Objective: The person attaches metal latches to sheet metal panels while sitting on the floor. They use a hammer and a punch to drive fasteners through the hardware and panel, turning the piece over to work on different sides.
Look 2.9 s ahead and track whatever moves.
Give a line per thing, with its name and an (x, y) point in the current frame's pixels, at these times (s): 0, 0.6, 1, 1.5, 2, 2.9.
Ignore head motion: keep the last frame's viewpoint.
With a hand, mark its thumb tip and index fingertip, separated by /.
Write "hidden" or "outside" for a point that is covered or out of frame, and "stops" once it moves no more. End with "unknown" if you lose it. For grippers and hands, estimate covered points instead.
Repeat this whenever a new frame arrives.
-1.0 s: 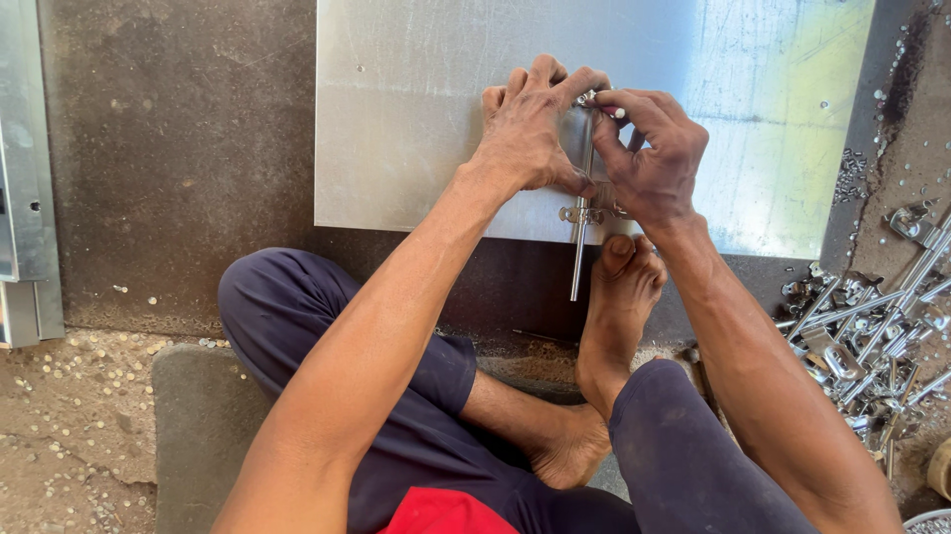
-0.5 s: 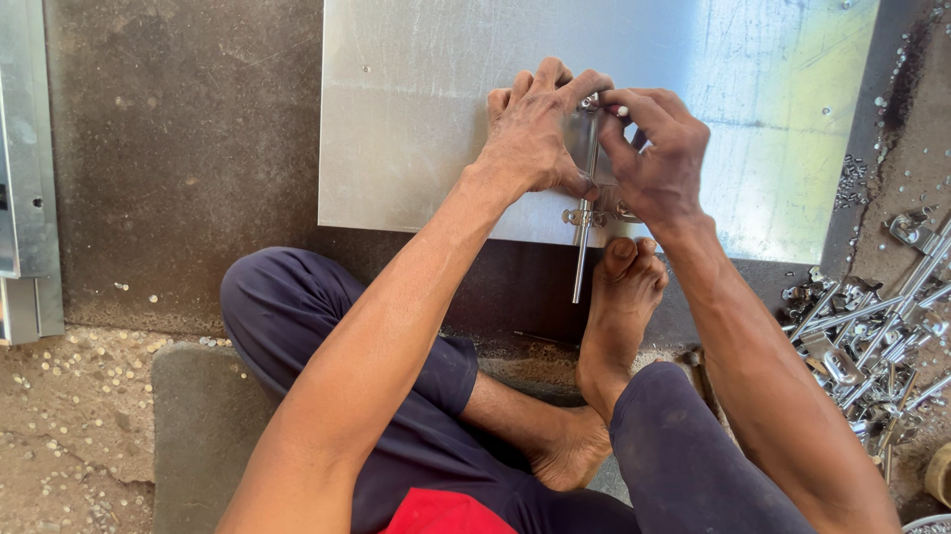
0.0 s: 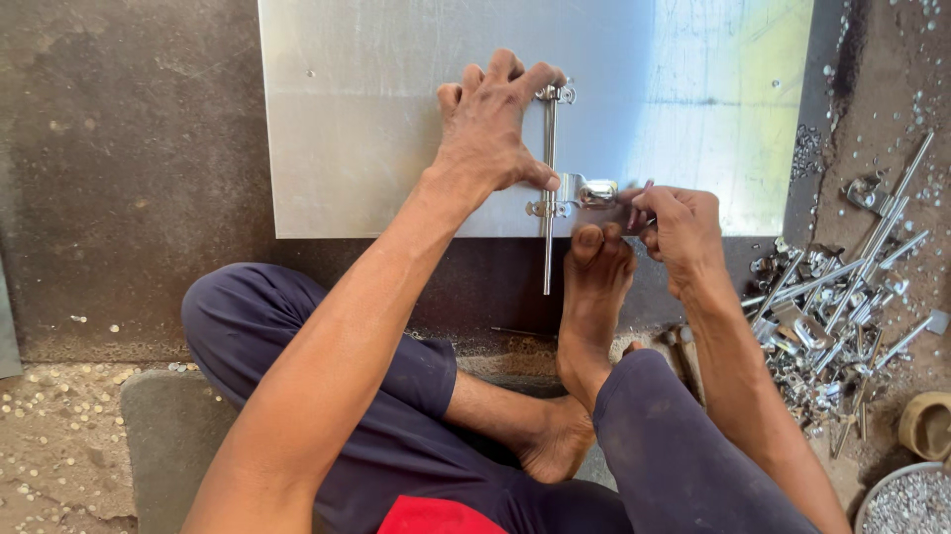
long steel latch bolt with brackets: (550, 185) (538, 177) (535, 174) (535, 174) (537, 172) (477, 290)
red marking pen: (639, 208) (646, 203) (616, 212) (614, 187) (657, 265) (632, 294)
left hand: (550, 195)/(559, 88) (547, 186)/(541, 162) (581, 211)/(580, 180) (583, 211)/(579, 181) (543, 152)/(530, 79) (418, 192)/(434, 204)
right hand: (647, 203)/(628, 207) (634, 197)/(638, 184) (608, 212)/(609, 197) (609, 188)/(610, 177) (652, 271)/(670, 267) (755, 203)/(738, 210)

